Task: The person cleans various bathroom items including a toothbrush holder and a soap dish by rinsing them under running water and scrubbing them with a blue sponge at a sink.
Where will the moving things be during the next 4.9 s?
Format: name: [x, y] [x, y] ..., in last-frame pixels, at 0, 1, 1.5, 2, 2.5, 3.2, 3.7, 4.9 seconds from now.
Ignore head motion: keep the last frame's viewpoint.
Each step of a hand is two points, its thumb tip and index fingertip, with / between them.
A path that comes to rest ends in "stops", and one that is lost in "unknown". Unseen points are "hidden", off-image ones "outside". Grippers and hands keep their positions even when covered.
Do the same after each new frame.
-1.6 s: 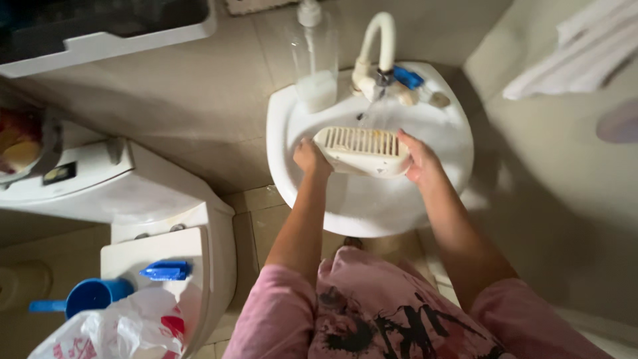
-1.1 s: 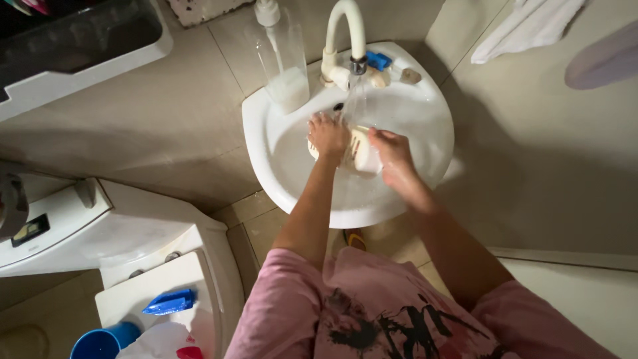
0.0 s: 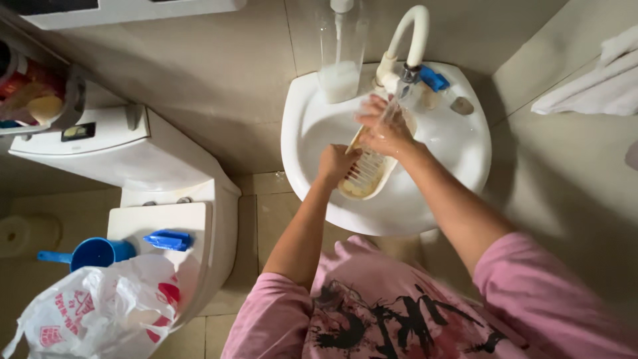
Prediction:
cream slotted soap dish: [373, 160] [376, 136] [385, 154] [390, 156] [381, 156] [382, 166] [391, 166] [395, 157]
left hand: [359, 150]/[357, 159] [377, 131]/[366, 127] [388, 172]/[377, 152] [380, 171]/[376, 146] [369, 165]/[370, 155] [380, 141]/[374, 138] [368, 141]/[364, 138] [388, 124]/[377, 122]
right hand: [362, 137]/[356, 123] [395, 150]/[393, 147] [377, 115]/[380, 116] [376, 114]/[380, 100] [384, 108]/[383, 102] [417, 144]/[415, 131] [412, 155]/[427, 136] [395, 110]/[382, 114]

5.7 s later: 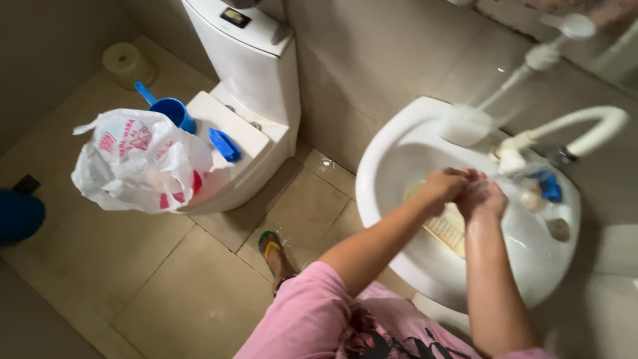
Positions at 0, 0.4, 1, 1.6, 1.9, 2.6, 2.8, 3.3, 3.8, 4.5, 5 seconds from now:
cream slotted soap dish: [443, 221] [443, 221] [443, 221] [443, 221] [443, 221] [456, 216] [460, 210] [473, 193] [479, 183] [463, 176] [462, 189]
blue scrub brush: [224, 145] [224, 145] [219, 147] [298, 108] [412, 154] [507, 228] [486, 214] [499, 214] [467, 193] [498, 191] [472, 241]
left hand: [470, 182]/[469, 178] [342, 115]/[343, 119] [231, 152]/[223, 156] [300, 126]/[301, 122] [402, 154]/[407, 154] [440, 196]/[434, 193] [462, 186]/[458, 183] [471, 163]/[468, 165] [472, 159]/[470, 159] [447, 136]/[442, 147] [460, 146]/[455, 154]
right hand: [491, 182]/[483, 173] [352, 111]/[352, 111] [236, 115]/[238, 115] [310, 105]/[322, 98] [426, 147]/[408, 150] [495, 221]/[532, 219] [461, 220]/[525, 205] [478, 210]/[513, 209] [450, 200]/[494, 191] [491, 215]/[516, 187] [484, 181]/[497, 152]

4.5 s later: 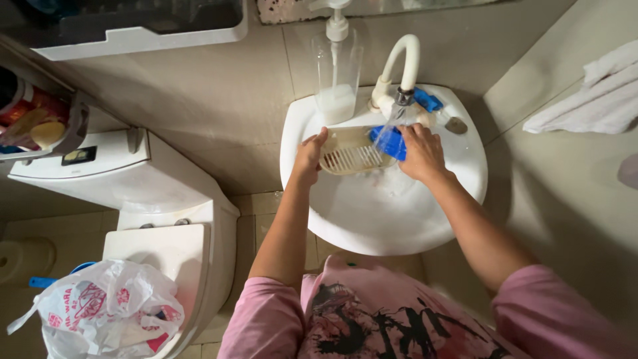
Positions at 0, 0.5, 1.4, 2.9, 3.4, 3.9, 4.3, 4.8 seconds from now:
cream slotted soap dish: [359, 151] [364, 163] [373, 171] [358, 180] [369, 174] [362, 175] [355, 172] [357, 172]
blue scrub brush: [392, 143] [398, 200] stops
left hand: [326, 129]/[330, 137] [338, 132]/[342, 138] [360, 158]/[361, 147] [382, 139]/[377, 143] [368, 158]/[357, 157] [360, 160]/[353, 159] [344, 158]/[343, 155] [350, 152]/[346, 154]
right hand: [403, 161]/[402, 129] [375, 144]/[367, 118] [370, 143]/[372, 140] [388, 145]/[389, 138] [397, 151]/[400, 149] [385, 148]/[384, 148] [380, 147]/[380, 143] [373, 148]/[369, 143]

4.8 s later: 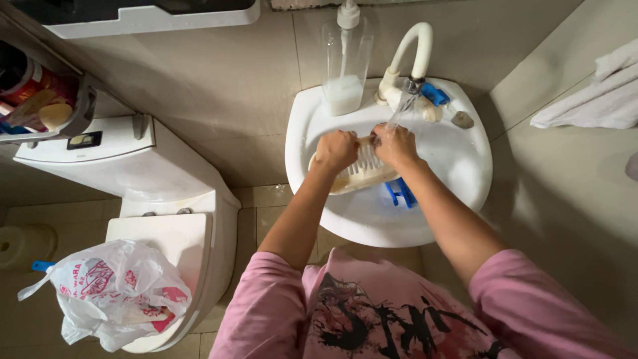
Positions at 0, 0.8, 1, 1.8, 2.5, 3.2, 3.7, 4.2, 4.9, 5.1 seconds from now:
cream slotted soap dish: [362, 164] [389, 164] [395, 164] [393, 149] [406, 147] [412, 158] stops
left hand: [355, 143]/[351, 145] [367, 145]/[369, 142] [362, 149]/[364, 147] [349, 131]/[359, 133] [350, 127]/[372, 131] [351, 128]/[371, 134] [358, 127]/[374, 132] [361, 129]/[374, 134] [361, 122]/[371, 127] [361, 122]/[372, 128]
right hand: [379, 139]/[375, 135] [391, 143]/[393, 140] [391, 149]/[406, 148] [382, 140]/[378, 128] [378, 137]/[375, 125] [380, 133]/[375, 130] [381, 133]/[374, 125] [377, 130]/[381, 130] [386, 130]/[382, 121] [381, 135]/[383, 126]

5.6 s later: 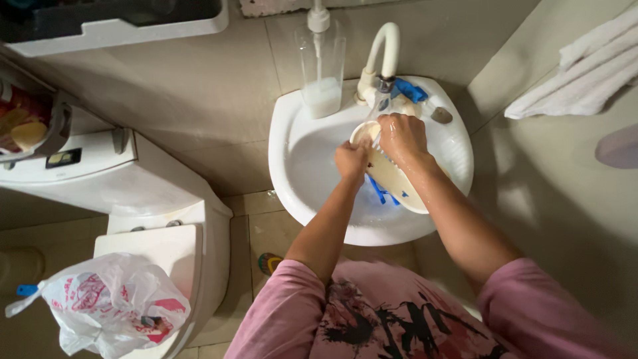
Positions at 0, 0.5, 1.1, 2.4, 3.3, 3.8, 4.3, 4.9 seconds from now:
cream slotted soap dish: [392, 170] [380, 175] [371, 156] [365, 150] [376, 161] [377, 179] [368, 159] [362, 155]
left hand: [367, 142]/[361, 147] [368, 139]/[355, 143] [360, 151]/[362, 145] [339, 132]/[357, 126] [366, 141]/[361, 133] [370, 129]/[373, 122] [344, 135]/[364, 146] [343, 135]/[351, 139]
right hand: [388, 128]/[382, 126] [393, 138]/[392, 126] [375, 147]/[372, 141] [354, 155]/[351, 148] [375, 137]/[370, 132] [377, 142]/[371, 134] [386, 122]/[379, 126] [357, 143]/[358, 120]

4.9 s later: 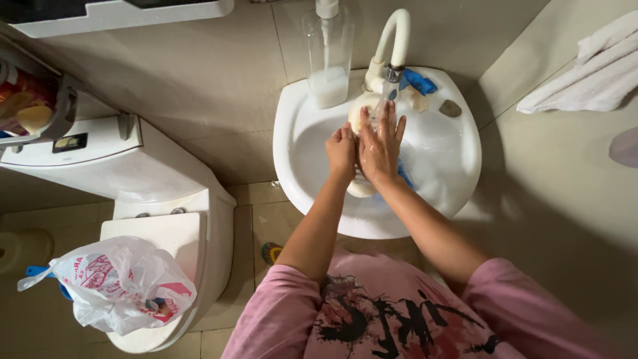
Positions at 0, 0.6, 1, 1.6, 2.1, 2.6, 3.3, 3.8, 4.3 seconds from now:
cream slotted soap dish: [366, 146] [364, 151] [368, 152] [363, 150] [374, 149] [370, 145] [374, 142] [363, 142] [349, 158]
left hand: [347, 125]/[355, 129] [356, 134]/[358, 134] [357, 128]/[358, 140] [393, 130]/[384, 108] [381, 133]/[377, 116] [366, 118]/[361, 121] [378, 142]/[373, 115] [345, 119]/[349, 119] [352, 123]/[341, 127]
right hand: [361, 133]/[363, 110] [376, 108]/[377, 101] [384, 103]/[381, 104] [412, 112]/[404, 121] [420, 110]/[414, 118] [413, 111]/[407, 122] [404, 100]/[398, 114] [375, 109]/[370, 113] [356, 134]/[344, 128]

